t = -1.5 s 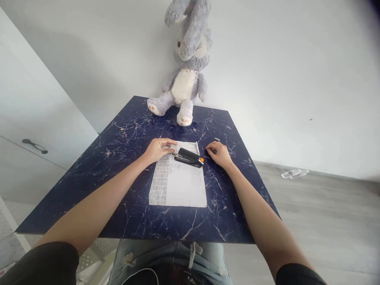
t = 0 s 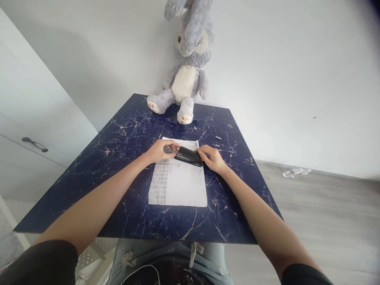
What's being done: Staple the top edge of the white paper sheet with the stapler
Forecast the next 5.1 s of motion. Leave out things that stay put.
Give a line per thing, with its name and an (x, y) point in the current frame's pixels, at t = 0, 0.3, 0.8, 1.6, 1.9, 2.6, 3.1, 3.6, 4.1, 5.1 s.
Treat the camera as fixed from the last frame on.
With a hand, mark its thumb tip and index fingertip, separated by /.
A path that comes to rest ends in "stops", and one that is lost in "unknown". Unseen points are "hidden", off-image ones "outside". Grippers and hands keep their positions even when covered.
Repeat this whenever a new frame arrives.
left hand: (176, 155)/(180, 148) (175, 156)/(179, 149) (176, 156)/(178, 152) (176, 155)/(178, 151) (177, 155)/(178, 151) (174, 143)/(175, 143) (178, 147)/(178, 141) (178, 156)/(180, 146) (179, 157)/(180, 148) (178, 156)/(179, 153)
right hand: (200, 152)/(195, 155) (200, 152)/(194, 155) (200, 151)/(195, 155) (200, 152)/(197, 158) (200, 151)/(198, 159) stops

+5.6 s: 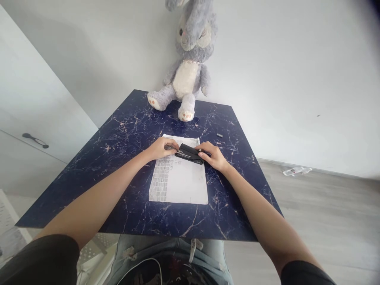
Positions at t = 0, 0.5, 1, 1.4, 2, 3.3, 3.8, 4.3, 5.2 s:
black stapler with orange button: (190, 154) (196, 153) (197, 152) (197, 153) (197, 152) (191, 153) (191, 154) (204, 147) (209, 150)
white printed paper sheet: (179, 170) (179, 170) (179, 170) (179, 170) (179, 170) (179, 170) (179, 170) (183, 172) (161, 152)
left hand: (177, 152)/(179, 150) (174, 156)/(185, 146) (174, 157)/(185, 146) (177, 157)/(185, 147) (179, 156)/(182, 147) (178, 156)/(177, 150) (179, 159)/(178, 152) (180, 151)/(185, 150) (185, 169)/(190, 151)
right hand: (198, 155)/(195, 152) (199, 155)/(199, 149) (201, 155)/(200, 149) (200, 156)/(200, 150) (201, 155)/(200, 149) (194, 156)/(194, 150) (193, 157)/(192, 151) (205, 149)/(206, 144) (210, 154)/(210, 147)

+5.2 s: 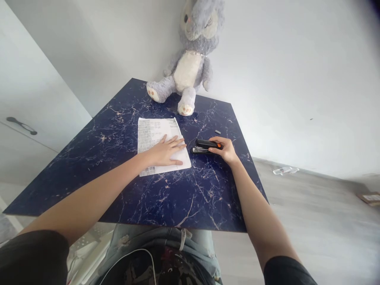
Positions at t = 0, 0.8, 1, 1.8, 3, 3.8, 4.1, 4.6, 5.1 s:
black stapler with orange button: (207, 146) (200, 153) (200, 154) (195, 155) (193, 156) (189, 156) (188, 158) (186, 159) (185, 160)
left hand: (183, 163)/(188, 146) (180, 156)/(188, 151) (179, 159)/(188, 152) (180, 156)/(187, 159) (180, 157)/(188, 160) (179, 171)/(187, 164) (179, 169)/(186, 164) (179, 169)/(188, 163) (179, 170)/(189, 163)
right hand: (208, 150)/(209, 144) (202, 157)/(199, 151) (206, 141)/(198, 144) (195, 146)/(200, 155) (194, 145)/(197, 155) (189, 148)/(190, 157) stops

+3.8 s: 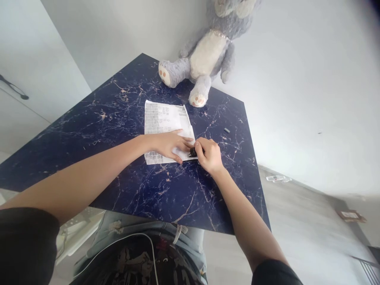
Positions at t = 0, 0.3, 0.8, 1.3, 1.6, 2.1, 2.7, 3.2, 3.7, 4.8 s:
black stapler with orange button: (195, 151) (193, 152) (191, 153) (190, 154) (190, 154) (190, 154) (188, 154) (193, 153) (214, 145) (223, 140)
white printed paper sheet: (169, 131) (169, 132) (168, 132) (168, 132) (168, 132) (167, 132) (167, 132) (169, 133) (171, 134) (180, 153)
left hand: (182, 165)/(190, 159) (182, 163)/(189, 159) (182, 163)/(192, 157) (182, 164)/(193, 158) (182, 163)/(193, 158) (181, 163)/(194, 158) (181, 163)/(190, 157) (181, 163)/(195, 154) (183, 161)/(194, 154) (189, 185)/(201, 182)
right hand: (197, 142)/(196, 152) (196, 142)/(196, 153) (195, 143)/(195, 153) (194, 144)/(194, 153) (193, 145)/(194, 154) (192, 145)/(194, 154) (189, 147)/(189, 147) (196, 144)/(194, 150) (222, 134)/(219, 144) (221, 146)/(225, 140)

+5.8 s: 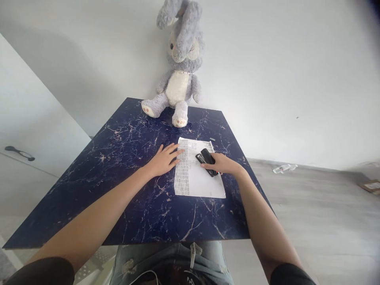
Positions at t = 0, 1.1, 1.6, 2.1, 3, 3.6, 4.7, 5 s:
black stapler with orange button: (207, 162) (146, 162) (146, 162) (180, 166) (182, 161) (182, 160) (181, 155) (180, 154)
white printed paper sheet: (198, 169) (133, 171) (135, 172) (169, 173) (168, 171) stops
left hand: (179, 159)/(184, 150) (127, 155)/(128, 152) (136, 152)/(137, 142) (166, 153)/(164, 145) (160, 136)/(167, 139) (154, 133)/(165, 140) (162, 142)/(165, 138) (174, 159)/(174, 150)
right hand: (204, 165)/(206, 163) (141, 144)/(142, 139) (146, 156)/(143, 147) (181, 153)/(175, 149) (193, 167)/(181, 157) (186, 168)/(180, 157) (179, 158)/(182, 149) (177, 163)/(169, 155)

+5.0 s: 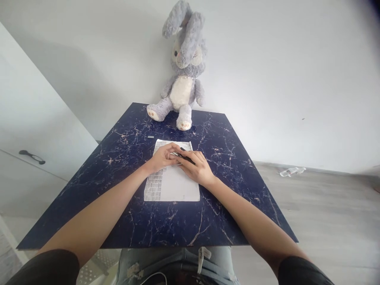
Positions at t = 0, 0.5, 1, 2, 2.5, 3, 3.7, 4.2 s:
black stapler with orange button: (185, 157) (188, 159) (188, 159) (187, 159) (186, 159) (187, 159) (187, 159) (196, 156)
left hand: (180, 161)/(180, 152) (160, 140)/(161, 138) (154, 144)/(156, 144) (177, 157)/(178, 156) (176, 157)/(177, 156) (176, 152)/(176, 152) (178, 156)/(177, 156) (177, 157)/(179, 155)
right hand: (182, 166)/(175, 157) (216, 147)/(212, 144) (218, 148)/(214, 145) (189, 163)/(183, 150) (189, 164)/(183, 151) (190, 163)/(184, 150) (190, 164)/(184, 151) (195, 161)/(193, 150)

